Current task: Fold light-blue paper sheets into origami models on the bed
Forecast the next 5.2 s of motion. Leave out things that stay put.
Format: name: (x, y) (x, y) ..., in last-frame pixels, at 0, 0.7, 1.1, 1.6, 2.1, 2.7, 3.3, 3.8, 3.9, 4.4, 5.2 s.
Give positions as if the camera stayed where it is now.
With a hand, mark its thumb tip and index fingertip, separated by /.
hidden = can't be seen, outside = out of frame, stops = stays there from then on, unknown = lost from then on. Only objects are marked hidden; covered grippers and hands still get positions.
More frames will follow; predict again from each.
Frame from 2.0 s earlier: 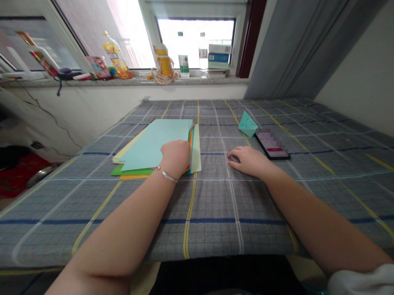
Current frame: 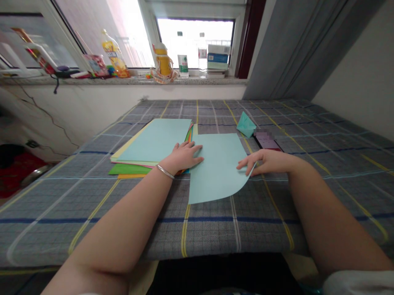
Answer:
light-blue paper sheet: (217, 163) (220, 158) (221, 155) (225, 154) (225, 155) (228, 153) (230, 152) (231, 156) stops
left hand: (203, 158)/(202, 146) (197, 140)/(203, 153) (208, 154)/(203, 151) (208, 155)/(202, 139) (208, 157)/(207, 146) (209, 146)/(198, 136) (210, 148)/(206, 136) (208, 146)/(206, 135) (209, 146)/(208, 138) (211, 146)/(208, 133) (208, 145)/(210, 138)
right hand: (249, 176)/(245, 176) (237, 158)/(244, 160) (239, 153)/(244, 155) (243, 148)/(246, 150) (242, 152)/(242, 152) (248, 150)/(248, 147) (248, 143)/(247, 142) (247, 144)/(252, 141) (248, 143)/(253, 143) (249, 140)/(253, 141) (250, 140)/(250, 136)

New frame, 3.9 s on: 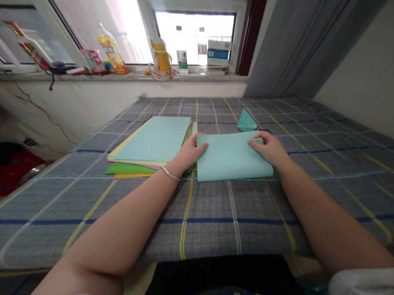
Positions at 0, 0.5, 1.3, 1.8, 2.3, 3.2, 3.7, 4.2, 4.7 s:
left hand: (208, 145)/(207, 137) (210, 145)/(208, 132) (208, 143)/(210, 137) (210, 144)/(211, 140) (206, 146)/(207, 143) (204, 142)/(204, 143) (204, 141)/(206, 137) (205, 141)/(205, 139) (204, 146)/(205, 146)
right hand: (248, 142)/(253, 141) (250, 139)/(254, 140) (251, 139)/(251, 134) (252, 137)/(255, 136) (249, 140)/(250, 140) (243, 140)/(244, 140) (246, 137)/(247, 135) (246, 137)/(245, 135) (242, 142)/(243, 142)

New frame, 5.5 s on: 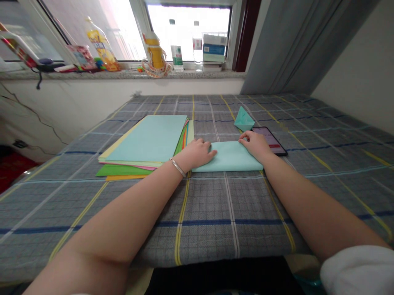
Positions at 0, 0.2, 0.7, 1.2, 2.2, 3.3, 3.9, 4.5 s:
left hand: (215, 153)/(211, 151) (221, 158)/(217, 147) (222, 159)/(217, 146) (224, 161)/(223, 148) (237, 171)/(225, 148) (222, 180)/(218, 147) (200, 182)/(208, 149) (191, 180)/(203, 149)
right hand: (240, 141)/(240, 140) (240, 141)/(239, 140) (240, 141)/(239, 140) (240, 140)/(240, 140) (230, 167)/(232, 160) (241, 177)/(245, 164) (255, 177)/(260, 166) (260, 175)/(262, 165)

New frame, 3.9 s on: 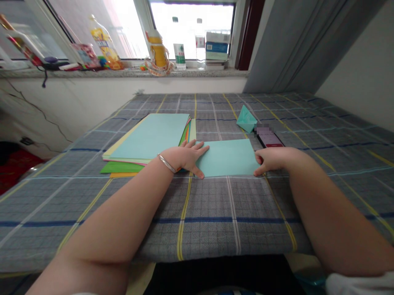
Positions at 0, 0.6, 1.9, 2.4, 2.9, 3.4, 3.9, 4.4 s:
light-blue paper sheet: (227, 157) (226, 157) (223, 140) stops
left hand: (202, 180)/(210, 148) (193, 179)/(205, 148) (224, 155)/(220, 155) (222, 150)/(218, 151) (216, 146)/(214, 147) (215, 144)/(212, 146) (216, 147)/(214, 148) (222, 152)/(220, 152)
right hand: (257, 176)/(262, 166) (262, 175)/(264, 164) (227, 153)/(227, 156) (233, 150)/(231, 152) (245, 145)/(242, 146) (255, 141)/(254, 141) (234, 147)/(234, 146) (228, 151)/(228, 153)

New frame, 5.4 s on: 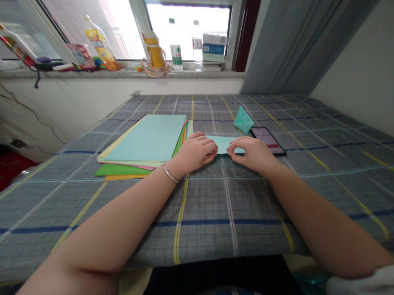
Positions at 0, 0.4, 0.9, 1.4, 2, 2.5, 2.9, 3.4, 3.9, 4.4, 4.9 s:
left hand: (216, 153)/(214, 154) (211, 154)/(209, 155) (203, 151)/(202, 154) (193, 146)/(192, 149) (219, 157)/(214, 158) (212, 154)/(210, 154) (207, 152)/(207, 153) (210, 156)/(209, 157) (189, 154)/(197, 152) (187, 150)/(195, 149) (188, 144)/(196, 145)
right hand: (233, 153)/(230, 155) (234, 154)/(232, 154) (237, 152)/(235, 153) (239, 153)/(236, 153) (235, 156)/(232, 156) (240, 154)/(236, 154) (253, 149)/(253, 150) (240, 158)/(240, 154) (251, 157)/(240, 153) (254, 152)/(239, 151) (248, 147)/(240, 151)

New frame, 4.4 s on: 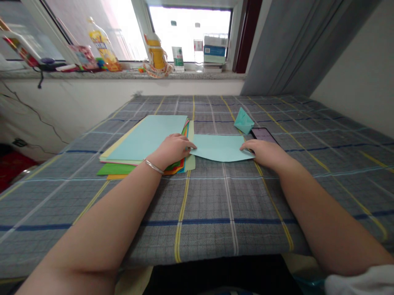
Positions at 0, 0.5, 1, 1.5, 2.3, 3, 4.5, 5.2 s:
light-blue paper sheet: (220, 147) (219, 150) (219, 148) (226, 155) (227, 154) (222, 153) (227, 155) (237, 143)
left hand: (188, 150)/(195, 150) (189, 144)/(197, 146) (204, 147)/(206, 129) (219, 148)/(220, 157) (219, 146)/(217, 157) (206, 138)/(210, 132) (216, 141)/(214, 136) (219, 146)/(216, 147)
right hand: (254, 152)/(240, 151) (248, 147)/(240, 151) (239, 147)/(235, 150) (231, 145)/(231, 147) (232, 144)/(233, 141) (234, 143)/(227, 137) (232, 143)/(227, 141) (247, 133)/(245, 134)

